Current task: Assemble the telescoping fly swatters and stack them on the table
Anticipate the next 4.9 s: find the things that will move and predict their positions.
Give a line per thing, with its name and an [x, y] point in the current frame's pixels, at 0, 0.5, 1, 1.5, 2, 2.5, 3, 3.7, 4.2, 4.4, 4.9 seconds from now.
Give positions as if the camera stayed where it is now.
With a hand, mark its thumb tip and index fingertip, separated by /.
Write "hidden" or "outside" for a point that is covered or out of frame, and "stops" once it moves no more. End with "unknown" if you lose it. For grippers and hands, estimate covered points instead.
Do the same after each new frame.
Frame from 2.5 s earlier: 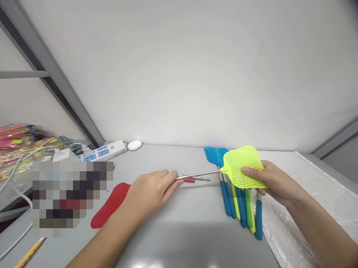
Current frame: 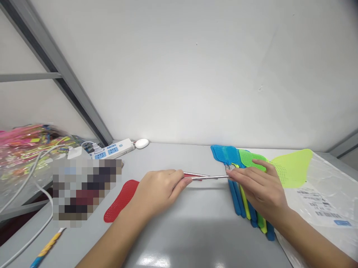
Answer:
neon yellow telescoping fly swatter: [224, 176] [223, 169] [221, 167] [233, 179] [266, 190] [227, 181] [228, 174] [274, 198] [276, 194] [275, 193] [230, 180]
left hand: [187, 178]/[175, 188] [165, 165]/[152, 178] [161, 163]/[152, 177] [194, 181]/[186, 186] [207, 191]/[193, 195] [165, 168]/[154, 185] [173, 170]/[161, 179] [202, 193]/[203, 193] [203, 190]/[197, 189] [199, 188]/[192, 188] [184, 180]/[177, 183]
right hand: [241, 175]/[229, 175] [253, 169]/[239, 167] [249, 165]/[243, 163] [240, 177]/[234, 175] [222, 191]/[221, 187] [235, 181]/[250, 187] [239, 175]/[246, 178] [220, 194]/[218, 191] [219, 192]/[224, 193] [219, 191]/[224, 191] [233, 181]/[240, 184]

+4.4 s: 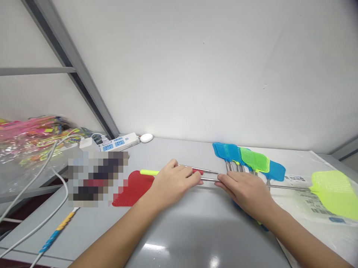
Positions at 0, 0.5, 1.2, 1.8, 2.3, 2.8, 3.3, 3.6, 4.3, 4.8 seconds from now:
neon yellow telescoping fly swatter: [272, 186] [229, 174] [236, 164] [270, 179] [272, 185] [280, 172] [283, 166] [279, 169] [285, 174] [281, 177]
left hand: [200, 179]/[194, 179] [186, 172]/[179, 174] [181, 165]/[177, 166] [205, 179]/[200, 178] [208, 182]/[199, 180] [190, 172]/[178, 174] [184, 168]/[174, 169] [189, 170]/[179, 171] [180, 162]/[172, 168] [131, 145]/[163, 147]
right hand: [219, 183]/[224, 184] [232, 175]/[239, 178] [243, 166]/[243, 165] [222, 179]/[224, 178] [217, 181]/[217, 180] [233, 172]/[235, 173] [240, 168]/[241, 168] [236, 171]/[235, 168] [236, 173]/[237, 170] [234, 178]/[232, 175]

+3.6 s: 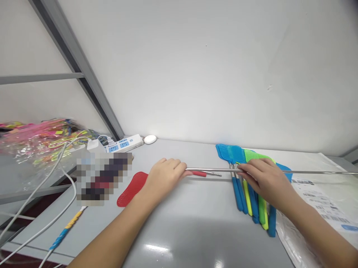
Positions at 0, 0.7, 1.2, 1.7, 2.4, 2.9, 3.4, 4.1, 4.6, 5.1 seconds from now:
neon yellow telescoping fly swatter: [285, 171] [292, 177] [288, 180] [278, 181] [278, 194] [232, 172] [230, 170] [235, 174] [229, 182] [278, 186]
left hand: [192, 172]/[182, 172] [183, 164]/[175, 169] [135, 147]/[166, 148] [145, 148]/[177, 158] [211, 171]/[200, 180] [195, 158]/[181, 169] [166, 152]/[151, 165] [168, 146]/[175, 160] [189, 165]/[187, 176] [197, 176]/[183, 184]
right hand: [240, 173]/[239, 170] [240, 174]/[241, 172] [238, 180]/[236, 177] [235, 183]/[234, 180] [223, 188]/[221, 183] [238, 177]/[239, 173] [238, 176]/[237, 172] [241, 178]/[239, 174] [234, 183]/[234, 182] [229, 184]/[230, 180]

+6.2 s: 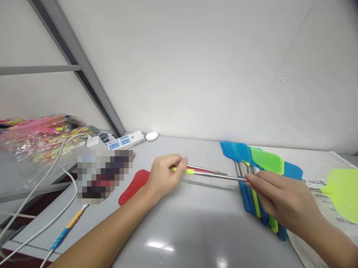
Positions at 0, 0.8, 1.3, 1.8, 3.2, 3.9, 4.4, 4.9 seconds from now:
neon yellow telescoping fly swatter: [243, 179] [230, 168] [226, 160] [231, 172] [270, 161] [261, 168] [253, 170] [252, 172]
left hand: [185, 160]/[176, 174] [156, 145]/[150, 160] [149, 141]/[142, 158] [186, 160]/[172, 175] [260, 192]/[267, 182] [284, 210]/[270, 196] [245, 153]/[243, 162] [211, 185]/[207, 184]
right hand: [254, 183]/[248, 181] [261, 174]/[267, 157] [279, 156]/[278, 149] [256, 163]/[261, 159] [287, 150]/[275, 144] [266, 156]/[257, 153] [266, 155]/[259, 152] [256, 161]/[252, 158]

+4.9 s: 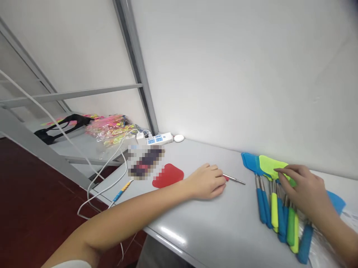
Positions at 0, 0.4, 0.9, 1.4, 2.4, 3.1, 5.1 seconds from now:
red handle grip: [225, 179] [215, 173] [216, 178] [225, 175] [221, 175] [228, 185] [222, 176]
silver telescoping rod: [229, 178] [229, 178] [221, 170] [256, 169] [256, 183] [250, 187] [239, 164]
left hand: [227, 186]/[223, 186] [214, 176]/[212, 172] [216, 185]/[214, 179] [219, 177]/[221, 180] [216, 177]/[220, 180] [225, 189]/[229, 188] [227, 184]/[226, 180]
right hand: [278, 176]/[275, 172] [259, 179]/[255, 175] [230, 174]/[229, 170] [267, 174]/[264, 174] [275, 190]/[269, 185] [262, 193]/[257, 187] unknown

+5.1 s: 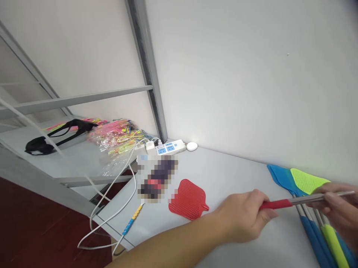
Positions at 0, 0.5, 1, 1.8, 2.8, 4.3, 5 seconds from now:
red handle grip: [271, 205] hidden hidden [205, 158] [225, 174] [235, 191] [235, 194]
silver telescoping rod: [310, 198] [257, 163] [248, 164] [203, 142] [239, 169] [253, 191] [256, 196]
red fly swatter head: [188, 199] [188, 199] [188, 199] [188, 199] [268, 213] [315, 223] [329, 219]
left hand: [278, 217]/[268, 206] [248, 191]/[255, 187] [245, 187]/[253, 171] [210, 154]/[211, 151] [237, 174]/[227, 182] [248, 192]/[237, 199] [249, 199]/[238, 200]

